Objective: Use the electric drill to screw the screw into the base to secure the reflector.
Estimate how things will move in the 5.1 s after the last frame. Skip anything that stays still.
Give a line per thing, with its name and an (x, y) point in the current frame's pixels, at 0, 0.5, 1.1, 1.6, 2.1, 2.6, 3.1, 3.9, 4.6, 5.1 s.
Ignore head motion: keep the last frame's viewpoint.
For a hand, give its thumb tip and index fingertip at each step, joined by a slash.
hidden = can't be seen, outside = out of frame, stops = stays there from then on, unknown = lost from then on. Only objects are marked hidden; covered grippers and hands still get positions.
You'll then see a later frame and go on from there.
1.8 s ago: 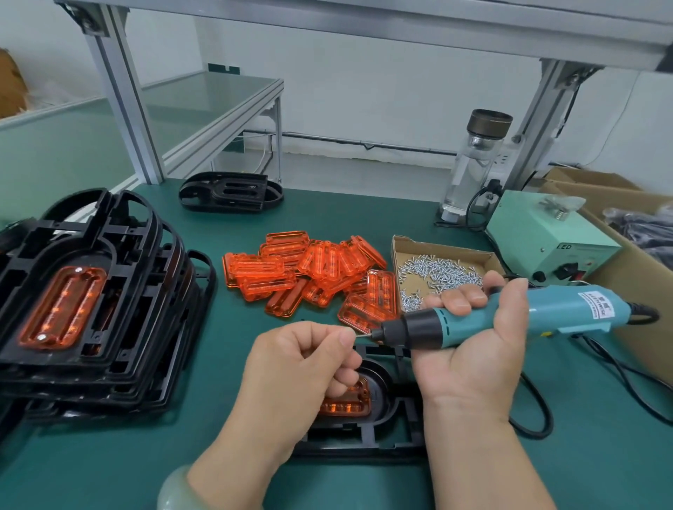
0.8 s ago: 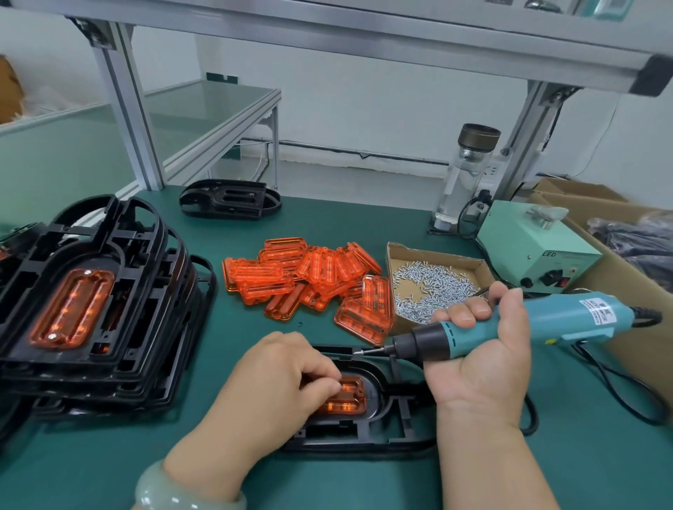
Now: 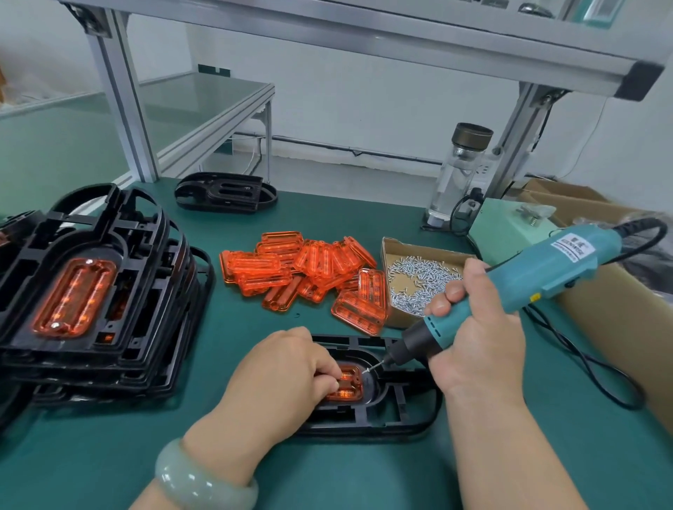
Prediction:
teal electric screwdriver: (505, 289) (493, 281) (484, 269) (453, 245) (456, 251) (450, 247) (444, 251) (447, 245) (514, 302) (518, 303)
left hand: (344, 366)/(351, 363) (345, 367)/(351, 366) (344, 367)/(352, 365) (344, 367)/(351, 361) (344, 366)/(353, 355) (345, 365)/(354, 354) (346, 366)/(354, 359) (345, 366)/(354, 358) (348, 343)/(346, 351) (420, 275)/(445, 269)
right hand: (463, 257)/(469, 271) (441, 258)/(448, 264) (426, 255)/(431, 257) (380, 261)/(388, 248) (387, 263)/(394, 251) (383, 267)/(391, 259) (368, 277)/(378, 261) (388, 254)/(389, 242) (515, 269)/(501, 266) (520, 270)/(504, 268)

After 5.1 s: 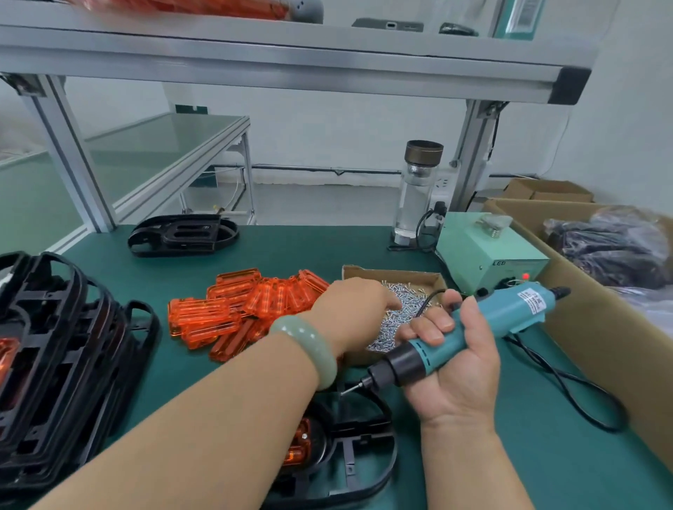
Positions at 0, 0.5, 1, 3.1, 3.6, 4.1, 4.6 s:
teal electric screwdriver: (468, 332) (470, 334) (471, 336) hidden hidden (432, 361) (434, 363)
small silver screw: hidden hidden hidden (260, 378) (272, 383) (280, 381) (287, 385)
left hand: (376, 304)/(404, 295) (372, 323)/(379, 326) (387, 318)/(382, 323) (257, 379)/(273, 373) (265, 388)/(280, 382) (272, 378)/(284, 376) (279, 382)/(288, 395)

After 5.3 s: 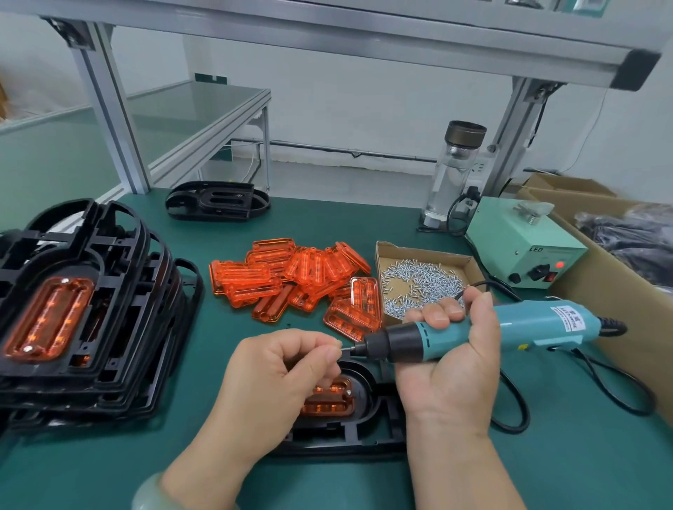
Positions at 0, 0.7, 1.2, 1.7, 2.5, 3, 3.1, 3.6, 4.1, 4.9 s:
teal electric screwdriver: (484, 331) (490, 334) (497, 327) (464, 302) (431, 291) (403, 261) (387, 253) (377, 250) (380, 255) (366, 254)
small silver screw: (343, 350) (337, 349) (339, 350) (319, 374) (308, 391) (302, 396) (301, 398) (299, 400) (301, 398) hidden
left hand: (334, 349)/(346, 343) (310, 354)/(318, 327) (296, 401)/(300, 363) (321, 404)/(321, 372) (322, 405)/(320, 374) (322, 404)/(319, 376) (321, 403)/(320, 374) (323, 400)/(323, 364) (324, 398)/(317, 365) (329, 405)/(329, 385)
right hand: (475, 287)/(472, 298) (485, 287)/(482, 301) (478, 279)/(477, 299) (433, 261)/(437, 277) (383, 272)/(393, 272) (342, 263)/(352, 251) (319, 267)/(331, 250) (316, 269)/(315, 253) (316, 272)/(326, 264) (301, 280)/(307, 265)

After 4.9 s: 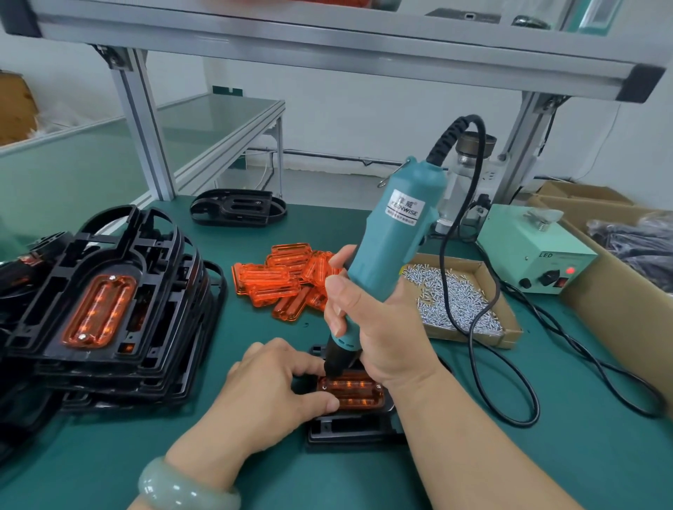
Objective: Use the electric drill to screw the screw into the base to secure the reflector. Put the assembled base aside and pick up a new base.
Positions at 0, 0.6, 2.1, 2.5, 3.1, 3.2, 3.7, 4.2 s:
teal electric screwdriver: (383, 256) (392, 259) hidden hidden hidden (514, 319) (505, 315) (492, 315)
black plastic base: (372, 403) (370, 401) hidden hidden hidden (227, 388) (233, 360) (233, 360)
orange reflector: (350, 391) (350, 391) hidden hidden hidden (221, 419) (240, 391) (240, 391)
left hand: (346, 397)/(347, 377) (344, 399)/(345, 359) unknown
right hand: (324, 278)/(330, 264) (340, 265)/(339, 260) unknown

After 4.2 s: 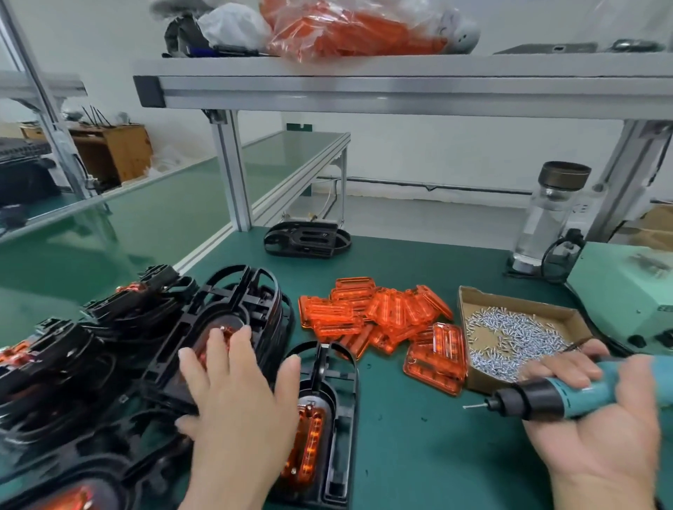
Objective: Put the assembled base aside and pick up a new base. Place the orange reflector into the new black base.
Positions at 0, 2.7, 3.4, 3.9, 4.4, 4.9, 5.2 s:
teal electric screwdriver: (599, 389) hidden outside (667, 394) (656, 389) stops
black plastic base: (306, 237) hidden (458, 449) (457, 467) (452, 469) stops
orange reflector: (433, 373) (433, 373) (433, 373) (433, 373) (445, 371) (442, 349) (458, 361)

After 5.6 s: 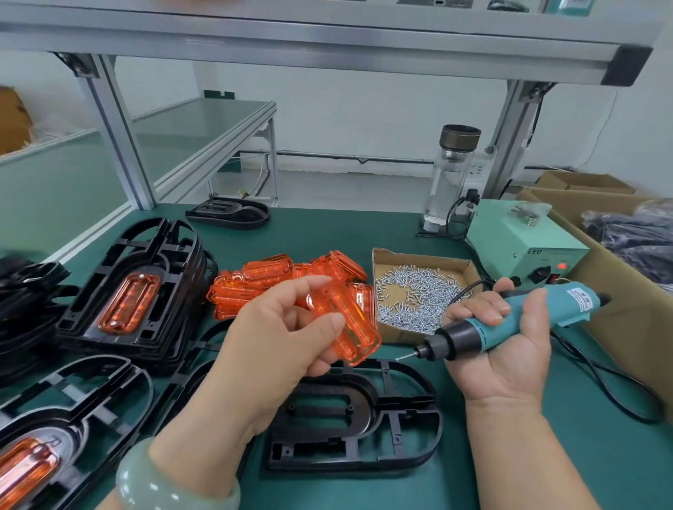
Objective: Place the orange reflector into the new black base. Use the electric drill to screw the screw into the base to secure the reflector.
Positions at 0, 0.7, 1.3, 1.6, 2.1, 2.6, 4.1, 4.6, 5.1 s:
teal electric screwdriver: (512, 320) (512, 320) (511, 320) (510, 319) (507, 319) (510, 319) (484, 320) (487, 323) (494, 325)
orange reflector: (344, 322) (328, 338) (320, 409) (328, 408) (334, 411) stops
left hand: (342, 319)/(335, 276) (327, 333)/(318, 320) (330, 369)/(326, 366) (331, 386)/(334, 382) (323, 379)/(331, 384) (371, 336)/(371, 324) (374, 295)/(385, 313) (337, 347)/(343, 336) (357, 352)/(368, 359)
right hand: (537, 285)/(506, 282) (537, 284)/(507, 285) (532, 284)/(501, 286) (531, 284)/(501, 285) (527, 285)/(497, 283) (534, 284)/(503, 283) (512, 274)/(471, 279) (504, 285)/(479, 288) (511, 287)/(486, 289)

